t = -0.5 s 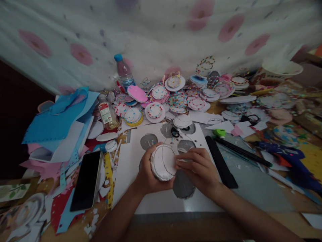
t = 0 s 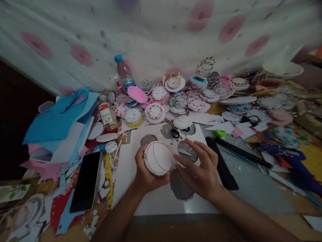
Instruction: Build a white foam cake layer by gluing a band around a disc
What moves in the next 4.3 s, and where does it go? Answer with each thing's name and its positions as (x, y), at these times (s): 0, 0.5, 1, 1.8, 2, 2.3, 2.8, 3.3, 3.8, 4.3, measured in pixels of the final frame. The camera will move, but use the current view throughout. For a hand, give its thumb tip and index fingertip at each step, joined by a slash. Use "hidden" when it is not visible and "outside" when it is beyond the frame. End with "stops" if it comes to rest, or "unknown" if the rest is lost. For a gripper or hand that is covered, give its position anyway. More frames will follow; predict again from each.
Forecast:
white foam disc with band: (159, 159) (153, 148) (155, 147) (156, 149) (157, 150) (158, 152) (158, 153) (158, 153) (160, 155) (165, 157)
left hand: (168, 168)/(148, 146) (162, 156)/(143, 140) (162, 154)/(146, 139) (164, 158)/(147, 139) (165, 160)/(147, 139) (167, 163)/(146, 140) (166, 163)/(147, 140) (167, 163)/(147, 141) (168, 166)/(149, 142) (171, 169)/(155, 144)
right hand: (180, 163)/(175, 157) (196, 157)/(192, 144) (196, 154)/(201, 144) (196, 147)/(198, 148) (195, 148)/(197, 146) (192, 148)/(197, 148) (193, 146)/(195, 147) (189, 148)/(184, 143) (186, 154)/(185, 149) (186, 166)/(179, 162)

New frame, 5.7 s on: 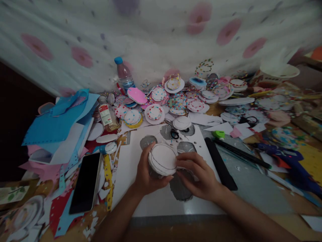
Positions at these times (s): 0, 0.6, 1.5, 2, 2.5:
white foam disc with band: (163, 159) (162, 162) (165, 168) (163, 166) (147, 153)
left hand: (172, 176)/(154, 144) (174, 178)/(152, 150) (175, 187)/(154, 157) (175, 184)/(152, 153) (151, 169)/(141, 142)
right hand: (181, 173)/(175, 165) (182, 172)/(176, 166) (177, 166)/(178, 175) (184, 154)/(176, 164) (190, 150)/(184, 157)

